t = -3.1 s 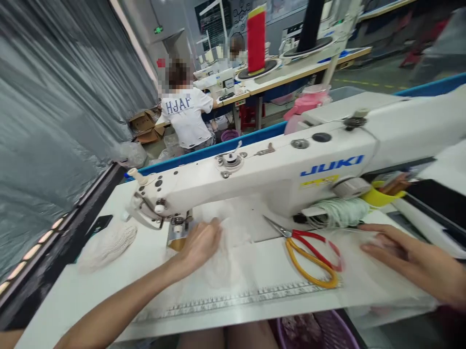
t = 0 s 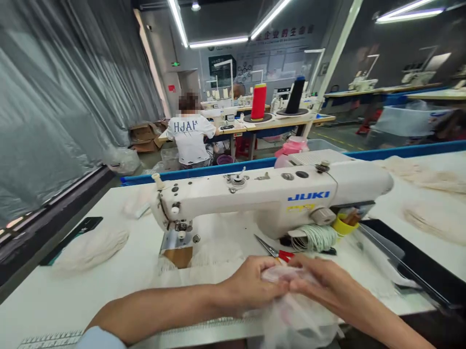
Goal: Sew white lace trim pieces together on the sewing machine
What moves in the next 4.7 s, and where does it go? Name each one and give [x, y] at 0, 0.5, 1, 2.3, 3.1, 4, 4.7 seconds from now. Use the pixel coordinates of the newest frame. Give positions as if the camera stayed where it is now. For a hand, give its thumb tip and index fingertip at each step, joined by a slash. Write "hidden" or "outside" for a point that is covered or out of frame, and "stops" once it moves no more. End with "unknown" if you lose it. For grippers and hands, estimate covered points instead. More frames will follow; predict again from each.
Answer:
white lace piece with mesh lining: [178, 278] [178, 278] [120, 282] [120, 273] [133, 269] [148, 270] [145, 265]
sheer white mesh fabric: [291, 305] [246, 263] [220, 238] hidden hidden hidden hidden
left hand: [296, 288]/[290, 285] [202, 257]/[205, 243] [129, 284]/[142, 275] [140, 250]/[137, 260] [161, 252]/[157, 261] [161, 254]/[169, 252] [163, 251]/[169, 246]

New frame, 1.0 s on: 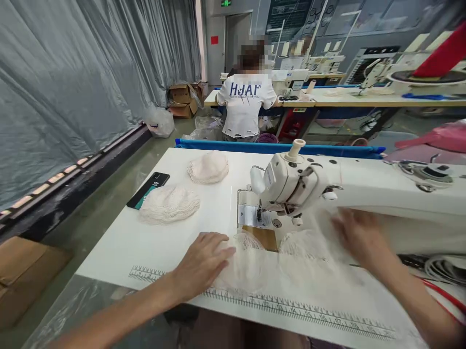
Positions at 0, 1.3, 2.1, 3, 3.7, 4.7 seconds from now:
white lace piece with mesh lining: [244, 264] [238, 256] [252, 258] [251, 259] [249, 258] [260, 242]
left hand: [224, 257]/[235, 251] [225, 223]/[221, 231] [250, 231]/[246, 239] [241, 231]/[246, 231] [242, 228]/[246, 224] [258, 222]/[255, 225]
right hand: [325, 221]/[320, 221] [257, 246]/[257, 255] [272, 249]/[273, 251] [275, 245]/[269, 248] [261, 253]/[260, 242] [275, 231]/[266, 223]

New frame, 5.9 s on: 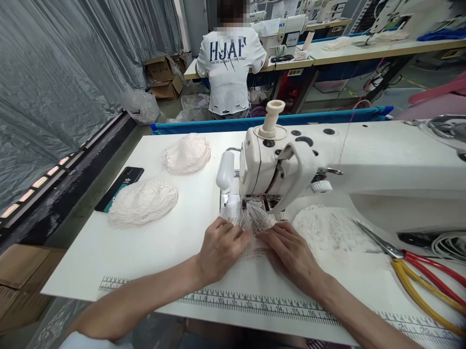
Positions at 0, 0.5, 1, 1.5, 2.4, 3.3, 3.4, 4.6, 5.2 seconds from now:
white lace piece with mesh lining: [251, 228] [248, 227] [247, 226] [246, 228] [242, 214] [228, 196] [228, 196] [215, 209] [219, 259]
left hand: [248, 234]/[249, 234] [242, 245]/[246, 252] [241, 250]/[244, 258] [238, 249]/[242, 259] [250, 250]/[249, 234] [246, 220]/[246, 216] [244, 220]/[245, 219] [244, 254]/[227, 244] [226, 257]/[213, 250]
right hand: [264, 239]/[257, 241] [266, 253]/[258, 258] [267, 260]/[260, 264] [265, 261]/[255, 265] [254, 241]/[254, 224] [256, 243]/[250, 221] [256, 246]/[251, 223] [258, 227]/[254, 219] [228, 245]/[239, 250]

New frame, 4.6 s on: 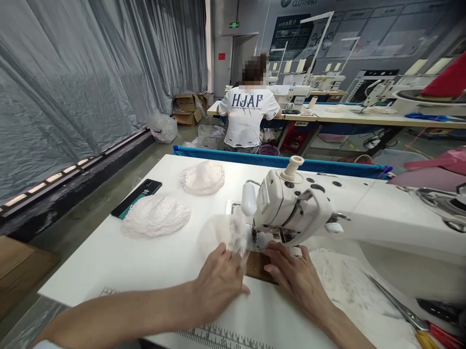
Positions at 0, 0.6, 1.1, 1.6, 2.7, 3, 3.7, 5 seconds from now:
white lace piece with mesh lining: [226, 235] [228, 289] outside outside outside outside outside outside
left hand: [251, 290]/[235, 275] [237, 286]/[222, 278] outside outside outside outside outside outside
right hand: [269, 260]/[264, 252] [238, 275]/[248, 283] outside outside outside outside outside outside

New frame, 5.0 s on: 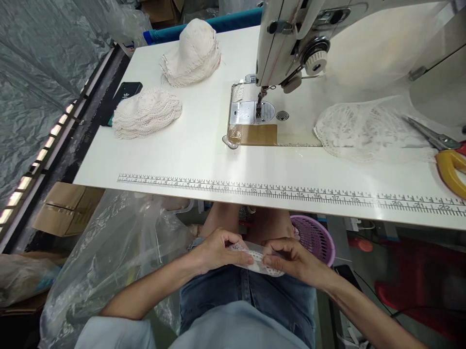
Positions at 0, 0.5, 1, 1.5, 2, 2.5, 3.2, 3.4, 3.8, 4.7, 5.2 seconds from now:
white lace piece with mesh lining: [256, 259] [256, 265] [260, 270] [247, 266] [251, 244] [243, 146] [252, 130] [250, 128] [244, 126] [239, 102] [240, 100]
left hand: [258, 263]/[251, 261] [256, 259]/[245, 255] [265, 262]/[258, 258] [259, 262]/[257, 258] [248, 233]/[240, 230] [246, 126]/[252, 127] [249, 115]/[261, 119] [243, 109]/[260, 109] [246, 99]/[247, 117] [256, 117]/[258, 126] [255, 120]/[260, 126]
right hand: [263, 260]/[268, 269] [274, 289]/[275, 287] [269, 254]/[255, 245] [263, 256]/[262, 268] [295, 260]/[269, 257] [275, 138]/[265, 153] [273, 124]/[259, 138] [274, 122]/[259, 132] [280, 119]/[261, 120] [279, 117]/[264, 128] [278, 116]/[264, 124]

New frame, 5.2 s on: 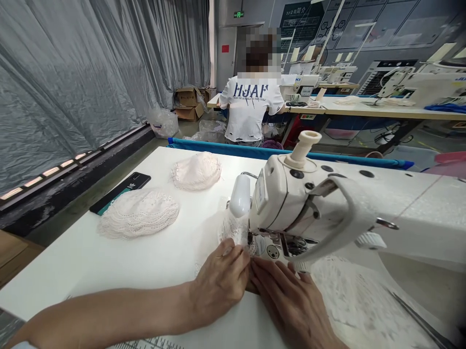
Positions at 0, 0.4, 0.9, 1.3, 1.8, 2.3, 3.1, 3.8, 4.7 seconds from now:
white lace piece with mesh lining: [232, 231] [232, 231] [228, 225] [217, 281] outside outside outside outside outside
left hand: [244, 262]/[249, 266] [245, 263]/[249, 269] [239, 251]/[246, 252] [249, 324]/[250, 323] outside unknown
right hand: [267, 274]/[253, 267] [263, 278]/[252, 268] [264, 271]/[253, 260] [252, 282]/[252, 262] outside unknown

